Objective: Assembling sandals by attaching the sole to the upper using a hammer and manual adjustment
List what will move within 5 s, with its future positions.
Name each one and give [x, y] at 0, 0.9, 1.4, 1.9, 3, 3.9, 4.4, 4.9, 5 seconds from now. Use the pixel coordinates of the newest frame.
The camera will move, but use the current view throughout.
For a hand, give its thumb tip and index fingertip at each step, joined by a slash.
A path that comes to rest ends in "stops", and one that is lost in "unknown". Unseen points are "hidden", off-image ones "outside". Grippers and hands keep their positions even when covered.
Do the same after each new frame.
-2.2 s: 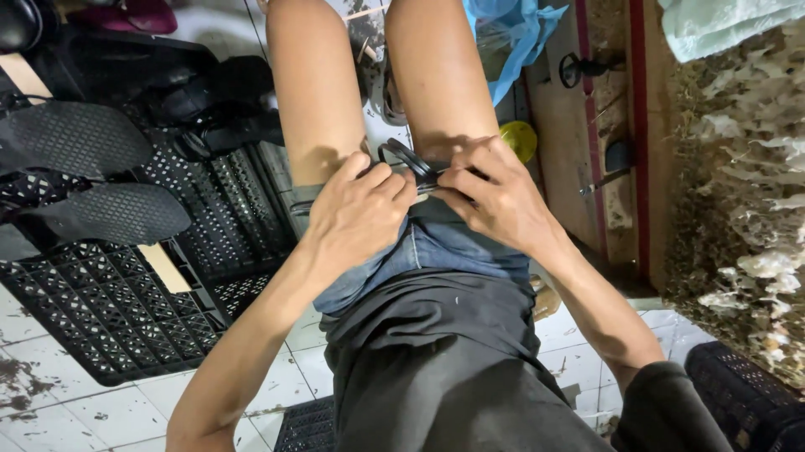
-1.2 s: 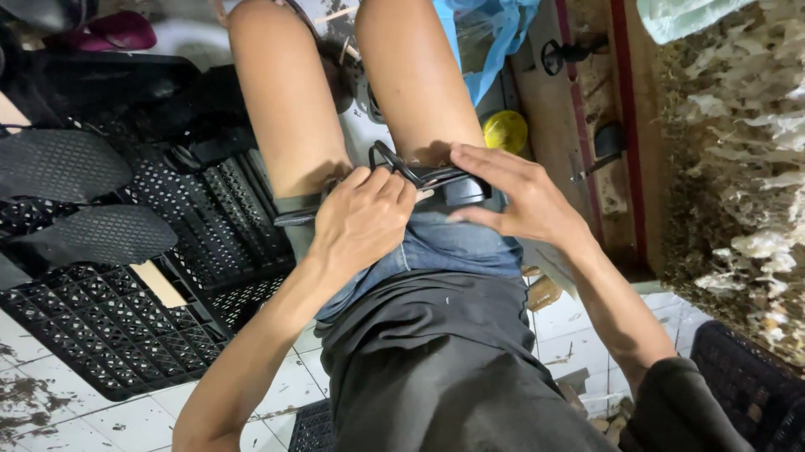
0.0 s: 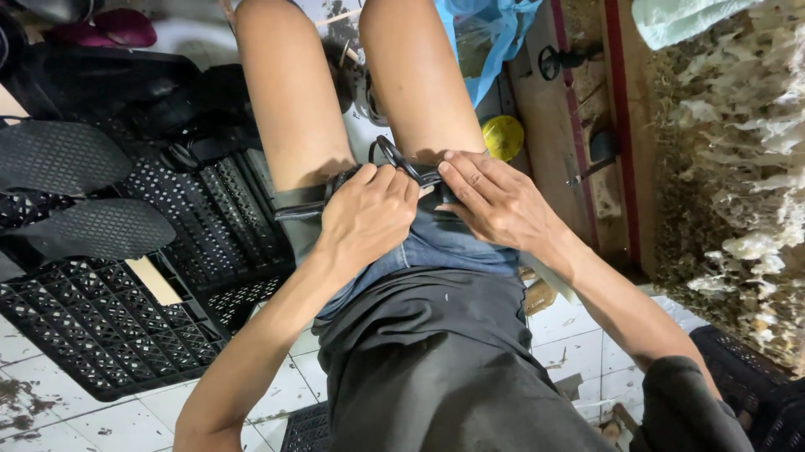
black strappy heeled sandal with textured sole: [405, 178] [363, 137] [460, 108] [473, 112] [401, 155] [416, 192] [407, 205] [409, 202] [408, 189]
left hand: [398, 194]/[402, 191] [396, 203]/[393, 185] [463, 248]/[379, 190] [445, 238]/[393, 189] [387, 212]/[372, 205] [389, 223]/[369, 228] [401, 213]/[372, 232] [414, 197]/[383, 182] [411, 184]/[380, 178]
right hand: [438, 201]/[435, 168] [448, 189]/[451, 152] [473, 197]/[451, 156] [468, 207]/[466, 170] [431, 219]/[432, 236] [422, 213]/[428, 211] [431, 208]/[450, 221] [421, 171]/[436, 165] [408, 152]/[421, 156]

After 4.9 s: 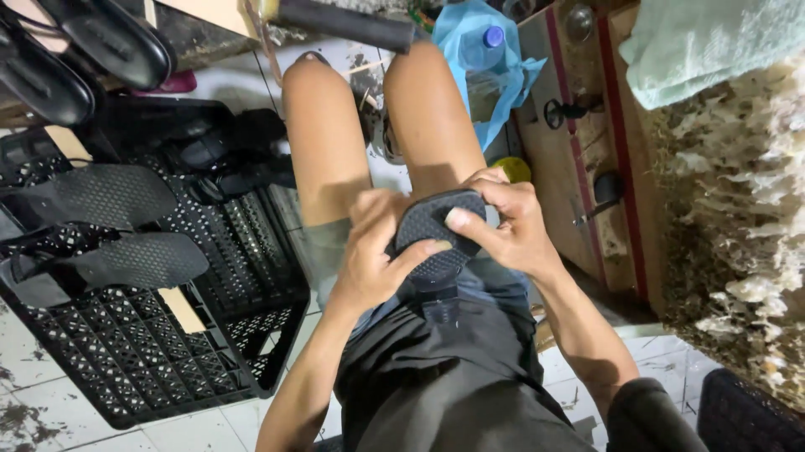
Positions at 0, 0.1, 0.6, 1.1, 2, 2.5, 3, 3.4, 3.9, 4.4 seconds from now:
black strappy heeled sandal with textured sole: [435, 245] [436, 234] [408, 210] [384, 110] [529, 177] [731, 216] [726, 242] [707, 205] [581, 112] [460, 84]
left hand: [441, 241]/[412, 227] [438, 229]/[410, 223] [401, 183]/[382, 202] [380, 61]/[372, 24] [564, 161]/[587, 43] [749, 208]/[772, 179] [752, 228]/[749, 212] [741, 177]/[731, 162] [590, 31]/[590, 34] outside
right hand: [446, 218]/[459, 212] [437, 202]/[447, 205] outside outside [572, 99]/[629, 22] outside unknown

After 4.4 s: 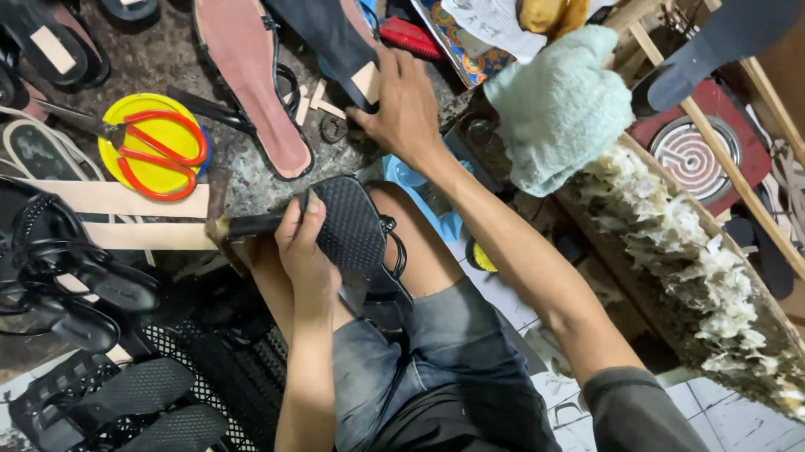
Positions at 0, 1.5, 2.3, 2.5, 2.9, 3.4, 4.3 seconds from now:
black strappy heeled sandal with textured sole: [358, 249] [603, 266] [595, 252] [610, 235] [575, 256] [459, 272] [392, 313]
black heeled outsole: [333, 38] [789, 126] outside outside [796, 94] [762, 102] [762, 102]
black strappy sandal upper with pink underside: [252, 75] [252, 75] [252, 75] [252, 75] [252, 75] [252, 75] [247, 53]
black strappy sandal upper with pink underside: [358, 19] [358, 19] [358, 19] [358, 19] [358, 19] [358, 19] [327, 10]
left hand: [315, 201]/[316, 193] [677, 217]/[672, 216] [670, 199]/[664, 199] [691, 174]/[684, 172] [632, 197]/[628, 194] [459, 210]/[460, 210] [327, 135]/[279, 113]
right hand: [348, 110]/[378, 42] [729, 171]/[723, 125] [639, 102]/[669, 62] [668, 105]/[710, 58] [690, 123]/[737, 90] [481, 212]/[478, 191] [352, 77]/[378, 46]

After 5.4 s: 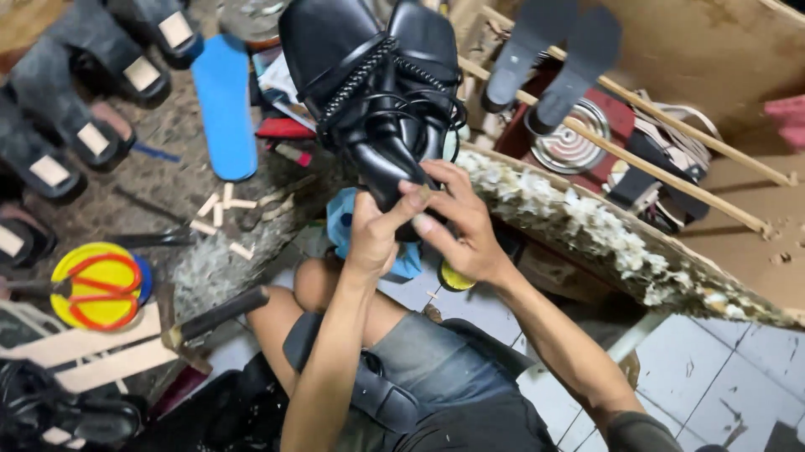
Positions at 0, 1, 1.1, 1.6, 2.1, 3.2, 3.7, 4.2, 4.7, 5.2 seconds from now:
black heeled outsole: [526, 48] [526, 48] [526, 48] [526, 48] [526, 48] [515, 46] [498, 34] [512, 22] [494, 59] [494, 59]
black heeled outsole: [576, 73] [576, 73] [576, 73] [576, 73] [576, 73] [589, 68] [574, 56] [577, 57] [561, 65] [554, 85]
black strappy sandal upper with pink underside: [352, 100] [652, 88] [641, 100] [648, 84] [640, 99] [649, 89] [649, 89] [640, 87] [628, 110] [628, 110]
black strappy sandal upper with pink underside: [424, 88] [683, 124] [675, 133] [676, 136] [689, 139] [687, 149] stops
small tan strip: hidden [656, 162] [655, 173] [656, 173] [680, 177] hidden hidden hidden [533, 118] [283, 232]
left hand: [420, 189]/[410, 166] [644, 126]/[630, 121] [615, 144]/[611, 132] [626, 114]/[609, 90] [587, 172]/[595, 107] [490, 101]/[501, 70] [481, 99]/[489, 54] [519, 97]/[528, 43] [421, 163]/[422, 147] [299, 267]/[298, 254]
right hand: [422, 217]/[408, 188] [694, 159]/[726, 141] [676, 173]/[711, 149] [678, 178]/[709, 156] [695, 175]/[735, 150] [530, 140]/[568, 97] [526, 136]/[553, 95] [561, 148]/[592, 117] [528, 127]/[531, 110] [283, 236]/[292, 232]

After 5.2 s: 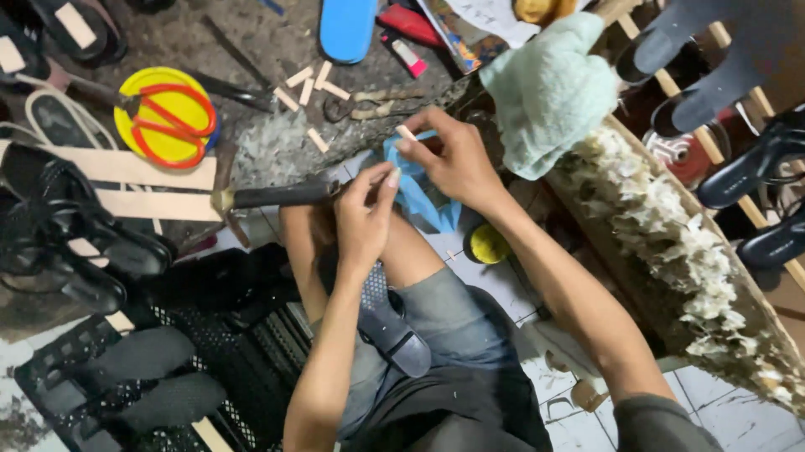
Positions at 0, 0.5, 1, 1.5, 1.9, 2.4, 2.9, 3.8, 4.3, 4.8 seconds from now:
black strappy heeled sandal with textured sole: [381, 316] [338, 310] [309, 337] [335, 341] [341, 348] [345, 343] [337, 337] [332, 400] [352, 425] [366, 422]
hammer with black-wrapped handle: [268, 197] [268, 197] [259, 198] [432, 301] [420, 318] [436, 328] [428, 316] [464, 389] [453, 368] [456, 348]
small tan strip: [406, 133] [290, 145] [282, 154] hidden hidden hidden hidden hidden hidden hidden
left hand: [393, 177]/[392, 163] [336, 282]/[313, 256] [308, 299]/[297, 268] [346, 354]/[321, 273] [357, 350]/[328, 273] [361, 348]/[331, 274] [359, 333]/[327, 267] [340, 423]/[343, 368] [338, 423]/[366, 394] [360, 432]/[372, 398]
right hand: [399, 138]/[408, 138] [306, 139]/[303, 130] [252, 227]/[235, 202] [373, 333]/[372, 309] [354, 345]/[351, 324] [375, 346]/[373, 323] [368, 335]/[369, 314] [386, 421]/[384, 395] [380, 424]/[371, 392] [396, 403]/[379, 370]

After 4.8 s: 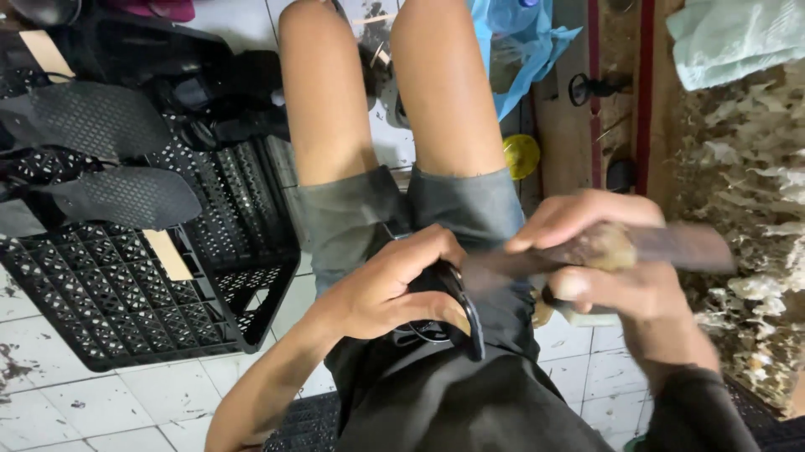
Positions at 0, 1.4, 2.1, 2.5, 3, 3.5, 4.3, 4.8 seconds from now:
black strappy heeled sandal with textured sole: [447, 299] [402, 192] [400, 197] [396, 186] [399, 188] [399, 182] [414, 197] [426, 221]
hammer with black-wrapped handle: [601, 251] [532, 283] [533, 274] [528, 260] [515, 235] [501, 214] [498, 257] [525, 236]
left hand: [462, 311]/[468, 275] [438, 285]/[426, 246] [430, 264]/[442, 245] [420, 257]/[421, 232] [422, 260]/[414, 234] [415, 218]/[429, 218] [352, 203]/[389, 209] [417, 237]/[401, 138]
right hand: [551, 294]/[539, 247] [491, 292]/[494, 277] [490, 285]/[494, 262] [480, 266]/[486, 243] [462, 248]/[465, 225] [454, 221]/[461, 204] [447, 265]/[456, 242] [480, 245]/[484, 227]

